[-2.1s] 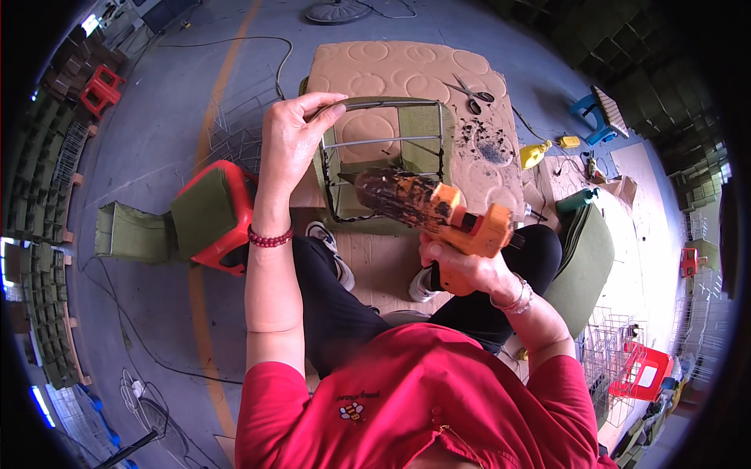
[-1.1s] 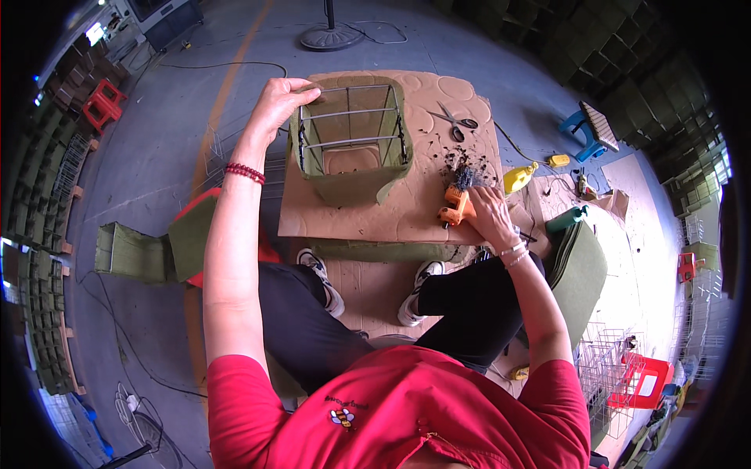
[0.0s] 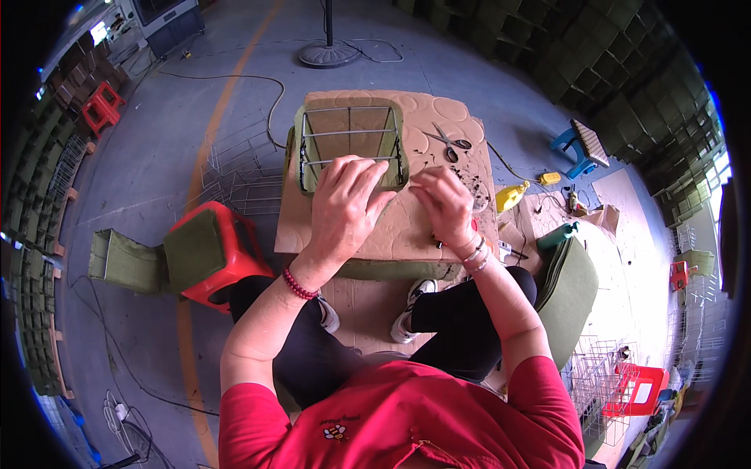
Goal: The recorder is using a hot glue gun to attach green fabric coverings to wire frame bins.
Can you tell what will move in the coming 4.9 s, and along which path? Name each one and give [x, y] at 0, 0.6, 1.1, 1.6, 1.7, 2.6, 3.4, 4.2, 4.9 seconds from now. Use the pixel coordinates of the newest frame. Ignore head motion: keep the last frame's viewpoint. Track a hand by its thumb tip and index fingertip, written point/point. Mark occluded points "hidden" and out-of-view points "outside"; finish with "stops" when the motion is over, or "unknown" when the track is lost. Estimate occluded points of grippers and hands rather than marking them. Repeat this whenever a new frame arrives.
wire frame bin with green fabric cover: [351, 145] [351, 154] [349, 153] [344, 149] [342, 146] [344, 145] [345, 150] [344, 149] [340, 158]
left hand: [387, 196]/[386, 166] [388, 202]/[396, 186] [382, 191]/[386, 183] [379, 188]/[381, 178] [378, 188]/[379, 179] [357, 169]/[357, 161] [373, 201]/[398, 162] [377, 206]/[388, 158] [375, 217]/[387, 165]
right hand: [411, 185]/[414, 174] [369, 108]/[363, 102] [373, 114]/[366, 106] [409, 205]/[402, 194] [405, 206]/[397, 193] [396, 203]/[386, 185] [392, 200]/[382, 192] [413, 204]/[398, 190] [421, 186]/[396, 165]

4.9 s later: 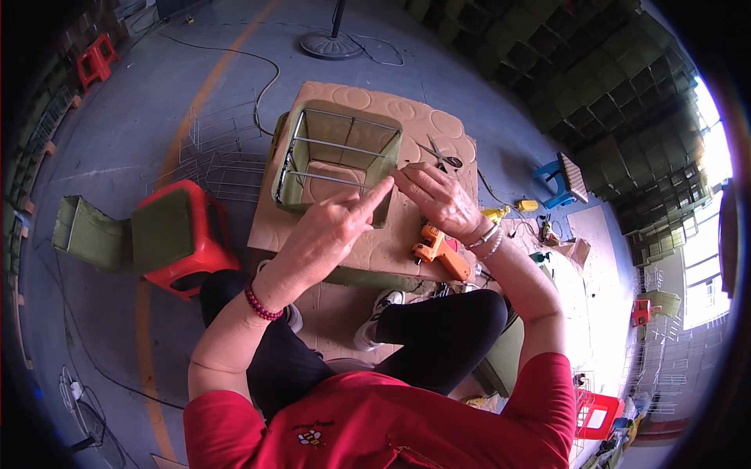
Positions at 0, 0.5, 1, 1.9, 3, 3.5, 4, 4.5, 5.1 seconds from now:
wire frame bin with green fabric cover: [338, 158] [338, 155] [346, 153] [353, 153] [351, 152] [343, 147] [340, 157] [332, 155] [328, 159]
left hand: [365, 227]/[390, 175] [367, 219]/[392, 171] [373, 222]/[394, 174] [352, 208]/[372, 188] [345, 209]/[367, 185] [348, 183]/[364, 160] [320, 187]/[329, 167] [333, 196]/[347, 172] [309, 187]/[312, 167]
right hand: [416, 200]/[396, 175] [422, 183]/[399, 163] [411, 192]/[397, 182] [399, 213]/[389, 196] [393, 206]/[385, 189] [392, 198]/[381, 183] [357, 199]/[355, 179] [354, 189]/[370, 189] [352, 204]/[341, 178]

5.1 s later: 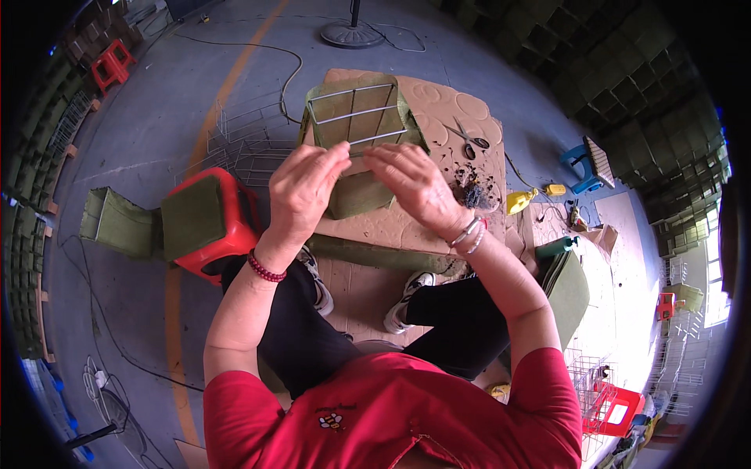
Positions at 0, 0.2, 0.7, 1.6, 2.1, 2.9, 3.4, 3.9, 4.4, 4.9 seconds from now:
wire frame bin with green fabric cover: [359, 135] [361, 133] [364, 129] [370, 138] [371, 135] stops
left hand: [341, 162]/[345, 142] [349, 178]/[356, 159] [346, 175]/[366, 144] [351, 138]/[348, 116] [377, 196]/[389, 181] [379, 181]/[380, 171] [385, 186]/[387, 179] [386, 180]/[393, 172] [392, 162]/[406, 142] [376, 170]/[392, 153]
right hand: [383, 179]/[372, 154] [375, 184]/[365, 166] [375, 176]/[373, 166] [407, 126]/[404, 129] [402, 189]/[405, 176] [399, 172]/[393, 165] [402, 174]/[400, 169] [406, 196]/[406, 179] [416, 177]/[412, 166] [412, 179]/[412, 168]

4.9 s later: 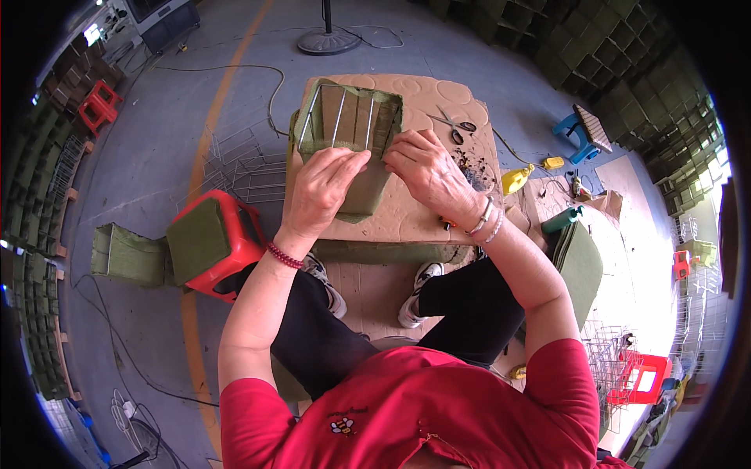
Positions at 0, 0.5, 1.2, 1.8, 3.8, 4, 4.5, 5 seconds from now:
wire frame bin with green fabric cover: [350, 135] [354, 130] [348, 137] [347, 130] [355, 135] [351, 137] [375, 135] [373, 132]
left hand: [358, 169]/[369, 151] [377, 148]/[389, 123] [342, 161]/[352, 139] [343, 155]/[357, 127] [344, 160]/[355, 131] [336, 162]/[347, 139] [326, 161]/[342, 131] [340, 163]/[350, 131]
right hand: [395, 173]/[392, 162] [402, 151]/[397, 140] [392, 159]/[383, 147] [367, 169]/[361, 136] [404, 164]/[393, 142] [393, 176]/[384, 155] [428, 84]/[424, 89] [403, 87]/[405, 96]

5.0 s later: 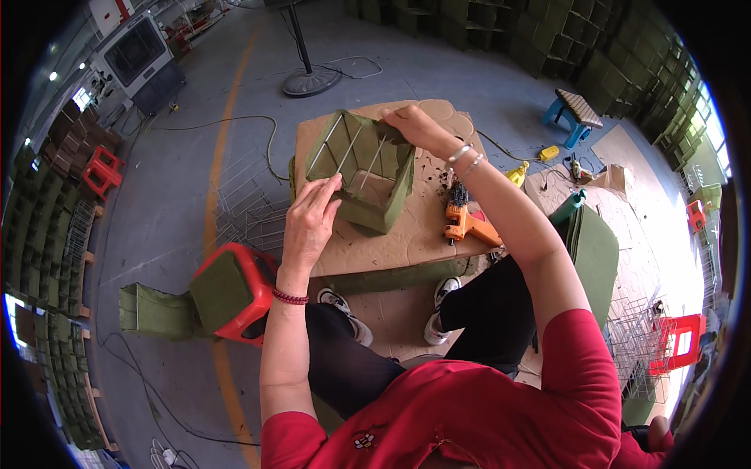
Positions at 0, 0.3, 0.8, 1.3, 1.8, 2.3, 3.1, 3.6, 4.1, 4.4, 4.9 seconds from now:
wire frame bin with green fabric cover: [361, 169] [360, 168] [361, 177] [351, 179] [353, 179] [357, 179] [351, 197] [351, 191] [357, 191] [353, 188] [365, 194]
left hand: [336, 203]/[339, 174] [339, 203]/[337, 172] [319, 181]/[314, 167] [296, 191]/[288, 179] [295, 155]/[297, 143] [288, 168]/[301, 161] [305, 169]/[300, 157] [294, 166]/[300, 161] [341, 159]/[333, 153] [328, 151]/[323, 144] [337, 159]/[334, 152]
right hand: [381, 119]/[385, 128] [388, 127]/[388, 129] [422, 156]/[404, 156] [396, 133]/[374, 149] [400, 157]/[394, 148] [398, 157]/[395, 133] [396, 177]/[384, 175] [379, 164]/[371, 154] [380, 165]/[373, 166] [438, 183]/[437, 175] [472, 234]/[469, 214]

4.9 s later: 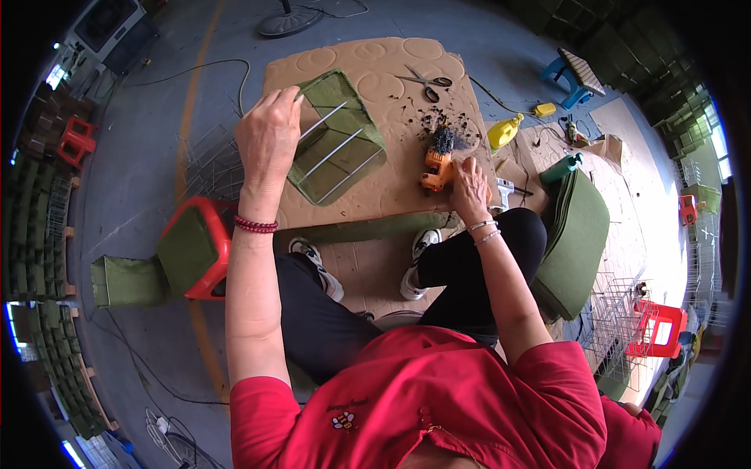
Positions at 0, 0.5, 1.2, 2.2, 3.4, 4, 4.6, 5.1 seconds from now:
wire frame bin with green fabric cover: [329, 138] [327, 150] [334, 153] [335, 158] [335, 156] [331, 157] [333, 155] [328, 159]
orange hot glue gun: [444, 168] [492, 161] [428, 229] [431, 233] [417, 247] [417, 240] [393, 260] [374, 270]
left hand: [295, 99]/[292, 91] [305, 111]/[301, 101] [323, 139]/[322, 122] [326, 142]/[326, 124] [313, 134]/[308, 119] [309, 131]/[305, 116] [309, 132]/[304, 117] [292, 134]/[287, 121]
right hand: [456, 185]/[454, 163] [476, 203]/[473, 170] [426, 265]/[421, 257] [424, 266]/[422, 259] [406, 279]/[406, 275] [405, 275]/[404, 272] [385, 296]/[384, 291] [369, 302]/[372, 289]

